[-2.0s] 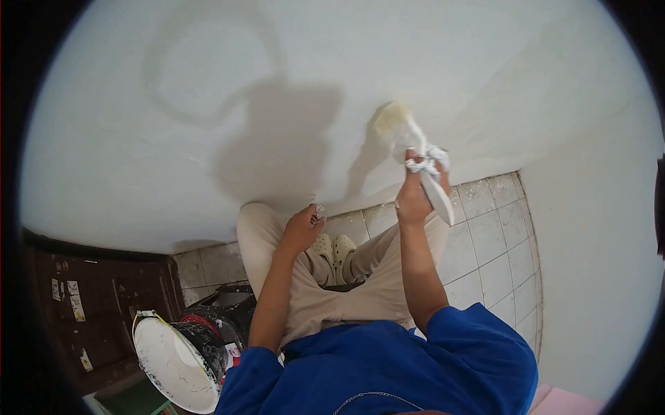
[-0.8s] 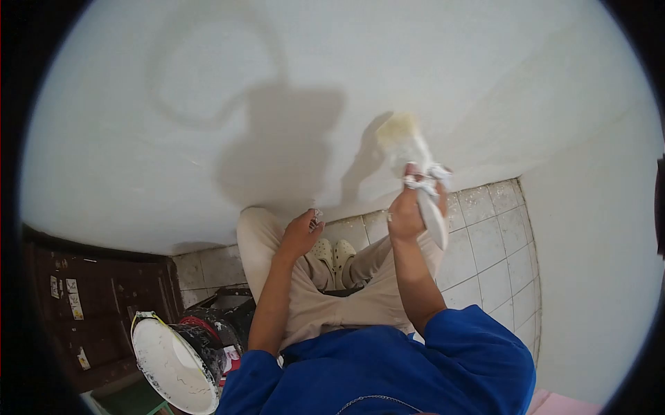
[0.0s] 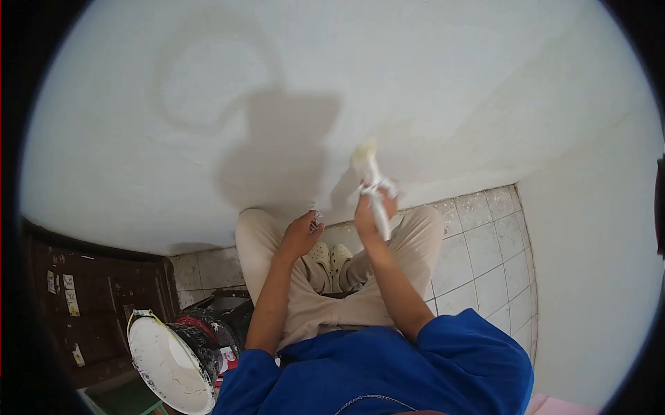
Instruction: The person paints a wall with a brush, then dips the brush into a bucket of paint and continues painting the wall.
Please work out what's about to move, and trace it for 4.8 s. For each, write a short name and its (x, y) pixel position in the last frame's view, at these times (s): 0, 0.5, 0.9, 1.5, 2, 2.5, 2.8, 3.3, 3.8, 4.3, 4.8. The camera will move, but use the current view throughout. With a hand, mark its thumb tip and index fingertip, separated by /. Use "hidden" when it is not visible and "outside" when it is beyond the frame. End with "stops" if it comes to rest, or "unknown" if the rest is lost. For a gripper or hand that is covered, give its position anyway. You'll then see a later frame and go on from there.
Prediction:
white paint brush: (372, 185) (414, 167) (388, 188) (381, 192) (368, 207) (361, 208) (403, 177) (402, 178) (379, 201) (372, 202) (381, 208)
right hand: (362, 182)/(366, 179) (403, 166)/(407, 166) (382, 184)/(384, 187) (373, 194)/(372, 194) (366, 209)/(364, 206) (357, 209)/(358, 207) (392, 175)/(396, 177) (394, 174)/(400, 178) (373, 202)/(376, 202) (368, 201)/(371, 203) (381, 202)/(385, 202)

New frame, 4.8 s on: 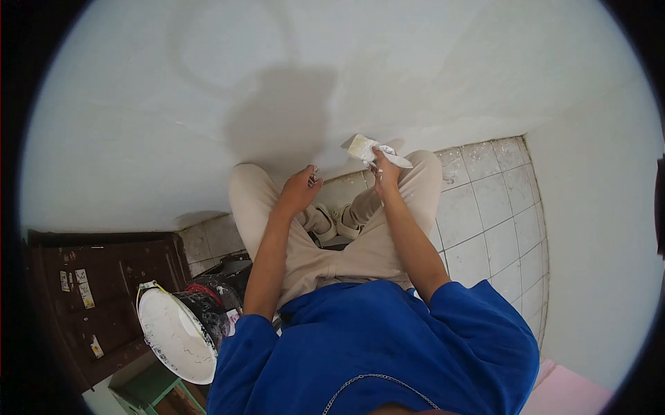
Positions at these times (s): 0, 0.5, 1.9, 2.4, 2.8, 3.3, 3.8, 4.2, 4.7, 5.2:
white paint brush: (375, 153) (371, 152) (362, 149) (364, 138) (364, 139) (364, 142) (363, 139) (368, 139) stops
left hand: (321, 180)/(314, 174) (312, 183)/(305, 179) (306, 184)/(298, 180) stops
right hand: (374, 146)/(379, 146) (369, 146)/(373, 144) (359, 143)/(363, 139) (364, 136)/(367, 133) (363, 137)/(365, 135) (363, 138)/(367, 135) (361, 137)/(365, 134) (366, 137)/(369, 136) stops

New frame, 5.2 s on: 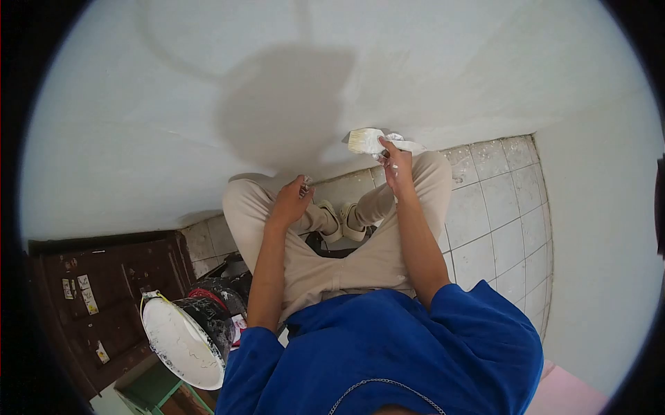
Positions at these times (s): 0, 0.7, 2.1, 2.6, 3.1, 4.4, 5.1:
white paint brush: (381, 142) (384, 155) (382, 132) (371, 147) (361, 162) (379, 150) (410, 125)
right hand: (382, 138)/(385, 135) (385, 150)/(386, 150) (372, 145)/(373, 139) (369, 151)/(373, 147) (362, 169)/(362, 165) (374, 160)/(375, 155) (396, 138)/(394, 129)

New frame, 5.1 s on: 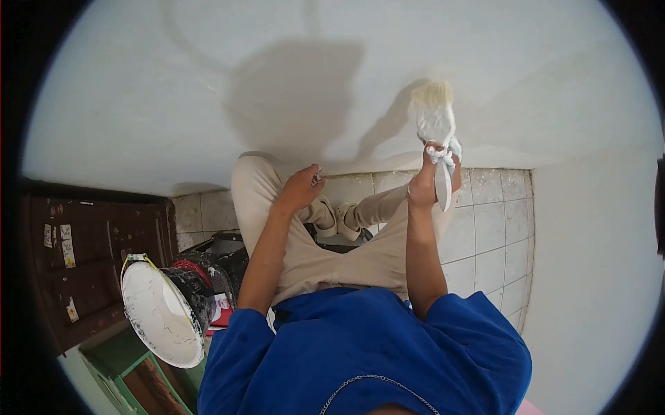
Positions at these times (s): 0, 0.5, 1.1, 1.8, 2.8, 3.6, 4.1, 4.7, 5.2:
white paint brush: (439, 137) (413, 144) (445, 137) (449, 140) (401, 148) (188, 340) (202, 317) (199, 337) (209, 279)
left hand: (324, 181)/(317, 174) (323, 182)/(316, 174) (326, 184)/(319, 177) (355, 178)/(347, 175) (263, 220)/(255, 210) (194, 362)/(190, 361) (194, 362)/(191, 361) (195, 360)/(195, 359) (203, 352)/(197, 351)
right hand: (424, 145)/(424, 138) (403, 154)/(403, 149) (434, 145)/(436, 139) (442, 143)/(444, 141) (412, 157)/(405, 147) (192, 340)/(182, 336) (210, 323)/(200, 315) (211, 341)/(205, 341) (222, 278)/(216, 271)

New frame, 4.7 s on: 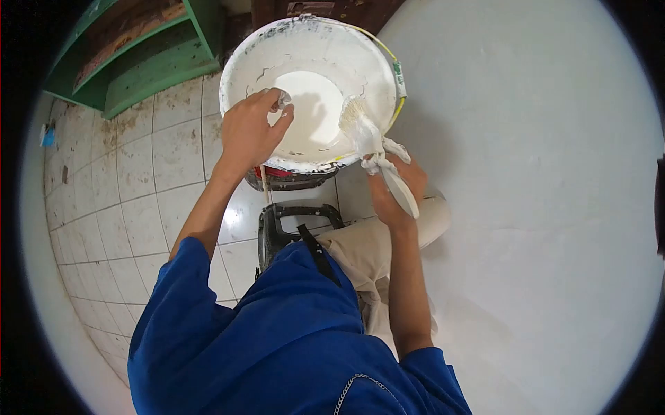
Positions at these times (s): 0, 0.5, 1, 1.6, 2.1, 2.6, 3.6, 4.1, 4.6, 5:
white paint brush: (374, 150) (421, 173) (474, 369) (482, 375) (481, 354) (510, 373) (485, 357) (486, 357) (524, 376) (494, 374)
left hand: (288, 109)/(279, 104) (331, 139)/(326, 127) (464, 315)/(468, 312) (504, 329)/(508, 330) (523, 319)/(524, 318) (524, 318)/(526, 318) (528, 317)/(529, 317) (524, 310)/(524, 311) stops
right hand: (368, 165)/(368, 157) (425, 188)/(422, 178) (468, 374)/(473, 373) (481, 378)/(482, 377) (482, 356)/(481, 355) (511, 374)/(510, 374) (489, 358)/(487, 358) (488, 359)/(488, 357) (524, 379)/(524, 378) (496, 376)/(494, 375)

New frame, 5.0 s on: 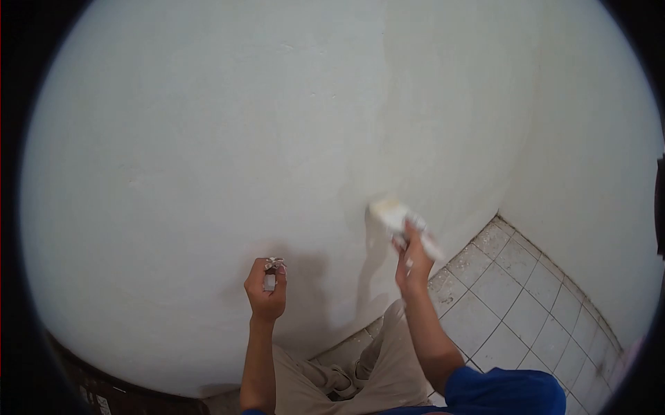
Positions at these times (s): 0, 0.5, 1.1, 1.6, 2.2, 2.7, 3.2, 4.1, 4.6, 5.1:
white paint brush: (405, 224) (387, 255) (373, 247) (372, 184) (362, 167) (363, 230) (359, 256) (354, 218) (356, 229) (368, 255)
left hand: (279, 267)/(279, 265) (277, 266)/(278, 265) (274, 266)/(276, 266) (271, 270)/(273, 270) (271, 270)/(275, 272) (274, 272)/(276, 272) (274, 273)/(276, 273) (273, 276)/(276, 275) stops
right hand: (408, 222)/(408, 219) (389, 247)/(389, 244) (370, 249)/(370, 243) (368, 189)/(377, 172) (354, 168)/(364, 150) (356, 229)/(358, 218) (354, 262)/(354, 251) (348, 219)/(355, 204) (349, 233)/(354, 222) (373, 249)/(373, 249)

